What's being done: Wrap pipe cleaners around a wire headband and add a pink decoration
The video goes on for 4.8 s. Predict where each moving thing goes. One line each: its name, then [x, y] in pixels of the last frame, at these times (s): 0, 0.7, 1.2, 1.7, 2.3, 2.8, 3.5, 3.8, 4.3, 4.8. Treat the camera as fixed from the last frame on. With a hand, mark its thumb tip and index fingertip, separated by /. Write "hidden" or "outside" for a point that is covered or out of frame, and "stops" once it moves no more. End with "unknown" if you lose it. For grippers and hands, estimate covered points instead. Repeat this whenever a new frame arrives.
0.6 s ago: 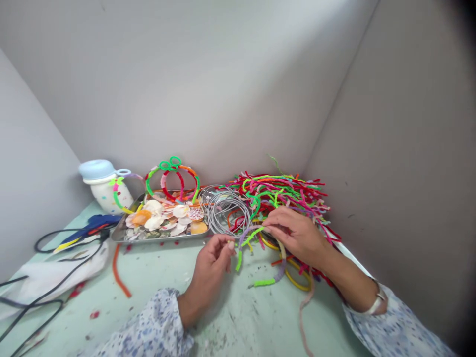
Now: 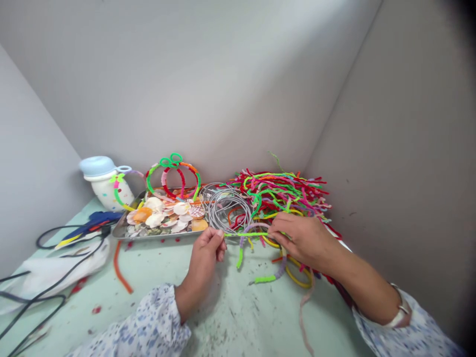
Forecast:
wire headband wrapped in lilac, cream and green: [269, 232] [274, 232] [276, 233] [263, 228] [263, 227] [260, 205] [262, 210] [266, 215] [269, 217] [269, 219]
lime green pipe cleaner: [251, 235] [264, 238] [265, 240] [254, 248] [262, 242] [362, 320] [291, 308] [296, 308] [280, 307] [288, 315]
left hand: [225, 232]/[222, 242] [241, 250]/[246, 241] [236, 242]/[239, 248] [251, 258]/[254, 266] [250, 278]/[253, 285] [235, 239]/[234, 248] [239, 240]/[241, 250] [238, 238]/[240, 249] [240, 240]/[239, 252] [238, 242]/[235, 256]
right hand: [275, 233]/[271, 239] [283, 230]/[278, 235] [287, 235]/[286, 244] [263, 257]/[267, 265] [281, 241]/[273, 247] [276, 247]/[268, 256] [252, 251]/[238, 247] [251, 251]/[244, 258] [245, 249]/[245, 262] [242, 251]/[235, 250]

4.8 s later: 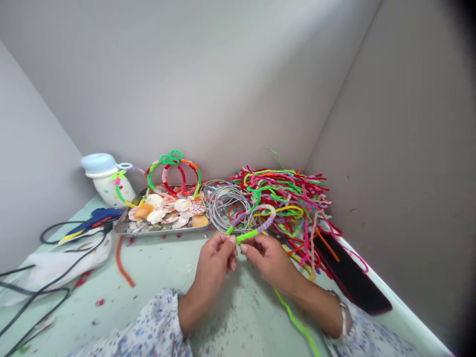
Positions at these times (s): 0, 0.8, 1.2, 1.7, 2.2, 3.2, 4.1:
wire headband wrapped in lilac, cream and green: [269, 214] [271, 215] [269, 212] [271, 215] [272, 214] [276, 202] [272, 220]
lime green pipe cleaner: [286, 307] [307, 312] [310, 309] [247, 242] [245, 242] [228, 225] [216, 223]
left hand: [238, 237]/[235, 251] [243, 243]/[236, 259] [242, 240]/[237, 255] [243, 241]/[237, 257] [245, 241]/[246, 255] [236, 236]/[235, 247] [221, 257]/[223, 262]
right hand: [241, 246]/[235, 245] [245, 240]/[237, 242] [250, 236]/[245, 234] [247, 234]/[244, 245] [249, 233]/[251, 250] [257, 232]/[243, 230] [243, 300]/[230, 281]

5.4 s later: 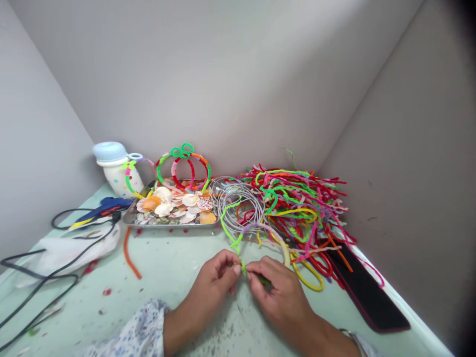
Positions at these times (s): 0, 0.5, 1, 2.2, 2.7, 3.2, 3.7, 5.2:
lime green pipe cleaner: [224, 220] [224, 222] [212, 226] [211, 320] [202, 325] [201, 325] [202, 324] [188, 247]
left hand: [244, 265]/[243, 268] [241, 262]/[241, 257] [242, 264]/[236, 265] [242, 284]/[253, 290] [237, 281]/[248, 286] [238, 279]/[247, 284] [239, 277]/[248, 282] [248, 266]/[239, 269]
right hand: [253, 274]/[244, 274] [251, 278]/[243, 278] [254, 274]/[246, 274] [260, 266]/[251, 265] [257, 264]/[250, 265] [257, 263]/[252, 267] [258, 264]/[253, 269] [258, 267]/[257, 278]

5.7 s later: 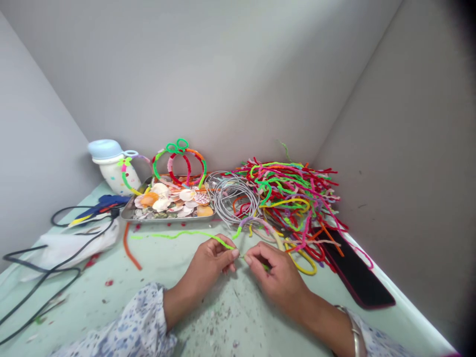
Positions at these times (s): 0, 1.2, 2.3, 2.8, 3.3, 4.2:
lime green pipe cleaner: [187, 233] [172, 262] [198, 312] [214, 328] [189, 313] [172, 346]
left hand: [242, 249]/[236, 253] [241, 255]/[238, 272] [230, 268]/[238, 272] [236, 266]/[244, 272] [239, 250]/[237, 260] [238, 262]/[239, 270]

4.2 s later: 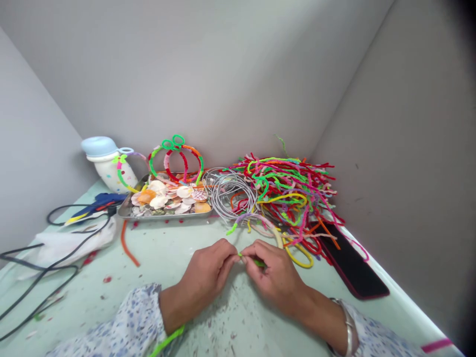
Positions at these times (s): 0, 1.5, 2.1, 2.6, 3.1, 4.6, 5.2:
lime green pipe cleaner: [170, 339] [172, 346] [197, 241] [202, 235] [207, 216] [232, 308] [227, 310]
left hand: [235, 257]/[236, 264] [234, 256]/[241, 252] [242, 256]/[241, 263] [242, 252]/[240, 265] [239, 256]/[239, 265] [231, 261]/[243, 264] [239, 251]/[236, 264]

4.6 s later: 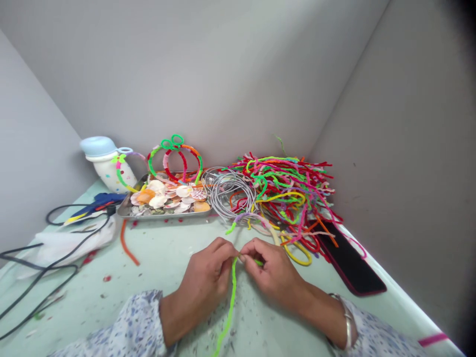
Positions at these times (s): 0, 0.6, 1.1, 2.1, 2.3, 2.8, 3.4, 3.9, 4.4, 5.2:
lime green pipe cleaner: [231, 305] [226, 307] [233, 308] [225, 310] [223, 310] [219, 316] [218, 317] [193, 346] [242, 253] [225, 243]
left hand: [230, 259]/[242, 262] [238, 249]/[235, 262] [240, 255]/[239, 260] [238, 256]/[239, 258] [237, 256]/[239, 258] [233, 259]/[241, 259] [244, 259]/[252, 266] [242, 255]/[245, 275] [243, 251]/[240, 278] [241, 253]/[238, 271]
right hand: [247, 258]/[243, 259] [246, 257]/[243, 259] [247, 257]/[242, 256] [246, 255]/[241, 256] [247, 255]/[241, 255] [248, 254]/[244, 258] [255, 245]/[251, 247] [254, 250]/[250, 254] [252, 256]/[244, 258] [250, 259]/[242, 259]

